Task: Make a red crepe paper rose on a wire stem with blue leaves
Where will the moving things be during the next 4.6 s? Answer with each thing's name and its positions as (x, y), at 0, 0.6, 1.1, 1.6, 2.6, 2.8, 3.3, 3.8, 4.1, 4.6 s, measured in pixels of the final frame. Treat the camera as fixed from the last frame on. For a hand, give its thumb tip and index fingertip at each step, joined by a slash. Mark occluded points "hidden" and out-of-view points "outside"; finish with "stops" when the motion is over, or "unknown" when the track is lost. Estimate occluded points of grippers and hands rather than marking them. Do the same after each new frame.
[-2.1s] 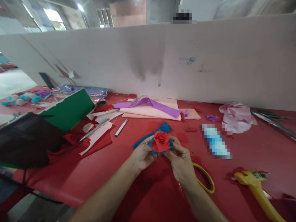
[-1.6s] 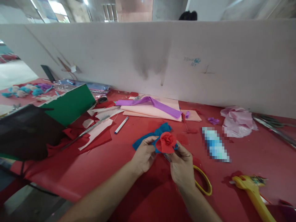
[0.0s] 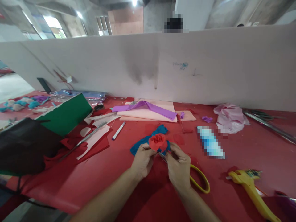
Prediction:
red crepe paper rose with blue leaves: (159, 143) (155, 143) (151, 141) (145, 133) (152, 139) (153, 139) (147, 134) (150, 135) (158, 144) (169, 159)
left hand: (161, 149)/(159, 146) (159, 148)/(155, 142) (157, 147)/(155, 138) (151, 140)/(148, 138) (155, 142)/(152, 138) (155, 140)/(153, 138) (150, 138)/(148, 135) (146, 141)/(149, 137) (148, 147)/(155, 146) (156, 155)/(165, 159)
right hand: (163, 150)/(161, 144) (162, 151)/(162, 151) (162, 149)/(166, 139) (153, 151)/(157, 147) (156, 151)/(151, 149) (156, 151)/(152, 148) (153, 151)/(151, 150) (157, 154)/(154, 153) (161, 152)/(157, 151) (159, 148)/(160, 152)

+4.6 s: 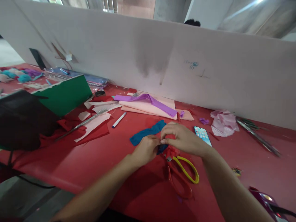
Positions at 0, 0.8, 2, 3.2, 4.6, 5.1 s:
red crepe paper rose with blue leaves: (169, 151) (164, 139) (155, 127) (155, 129) (163, 130) (163, 131)
left hand: (156, 147)/(164, 150) (162, 139)/(162, 141) (157, 133)/(155, 130) (157, 133)/(156, 129) (160, 136)/(159, 135) (158, 137)/(160, 136)
right hand: (162, 140)/(162, 144) (165, 132)/(163, 133) (163, 133)/(159, 131) (157, 138)/(156, 135) (163, 138)/(164, 136) (158, 140)/(160, 138)

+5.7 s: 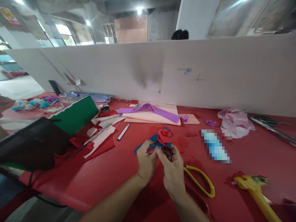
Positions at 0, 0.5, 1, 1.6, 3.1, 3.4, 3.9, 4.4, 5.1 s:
red crepe paper rose with blue leaves: (164, 137) (167, 141) (167, 140) (163, 147) (158, 138) (156, 135) (159, 138) stops
right hand: (159, 149)/(163, 145) (164, 149)/(166, 145) (168, 149)/(167, 145) (168, 148)/(165, 149) (163, 151)/(161, 148) (164, 145)/(163, 144) (164, 145)/(164, 146) (163, 146)/(163, 147) (160, 147)/(162, 148)

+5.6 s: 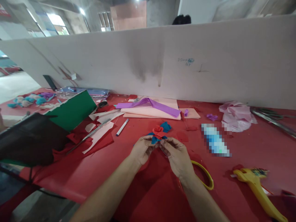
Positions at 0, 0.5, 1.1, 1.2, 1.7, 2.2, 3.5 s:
red crepe paper rose with blue leaves: (158, 133) (158, 136) (160, 137) (161, 135) (158, 134) (154, 130) (164, 136)
left hand: (159, 143)/(157, 140) (161, 143)/(158, 139) (158, 144)/(159, 140) (160, 142)/(160, 138) (161, 138)/(160, 135) (159, 138)/(157, 134) (162, 141)/(159, 135)
right hand: (162, 141)/(163, 141) (161, 143)/(161, 142) (162, 144)/(162, 142) (162, 143)/(163, 140) (163, 141)/(163, 143) (170, 138)/(168, 143) (161, 141)/(161, 138)

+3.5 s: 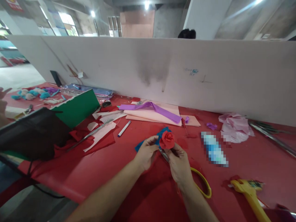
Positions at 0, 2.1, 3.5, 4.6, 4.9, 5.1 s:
red crepe paper rose with blue leaves: (166, 140) (158, 147) (155, 140) (152, 130) (148, 133) (151, 134)
scissors with yellow and red handles: (185, 175) (181, 178) (188, 178) (176, 167) (180, 168) (180, 168)
left hand: (164, 145)/(162, 139) (160, 149)/(162, 141) (156, 146)/(156, 140) (154, 137)/(150, 136) (150, 134)/(147, 133) (152, 135)/(148, 131)
right hand: (163, 145)/(163, 142) (183, 188)/(180, 176) (187, 189)/(182, 173) (176, 160)/(171, 152) (195, 184)/(182, 167) (179, 162)/(175, 156)

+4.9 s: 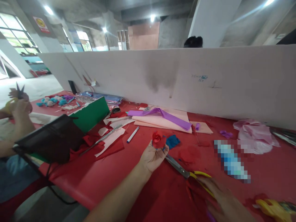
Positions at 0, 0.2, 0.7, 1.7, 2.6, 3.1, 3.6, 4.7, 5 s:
red crepe paper rose with blue leaves: (158, 141) (161, 142) (179, 153) (182, 150) (179, 162) (173, 152) (178, 147) (176, 151) (176, 154)
left hand: (160, 141)/(157, 140) (163, 143)/(159, 139) (178, 161)/(172, 149) (180, 157)/(178, 154) (181, 161)/(176, 163) (180, 156)/(176, 154) (180, 158)/(176, 156) (180, 160)/(177, 158) (181, 160)/(177, 161)
right hand: (213, 202)/(195, 179) (192, 174)/(188, 167) (178, 160)/(178, 154) (183, 159)/(181, 156) (185, 166)/(185, 166) (184, 161)/(183, 158) (183, 160)/(181, 157) (184, 162)/(179, 161) (184, 165)/(178, 160)

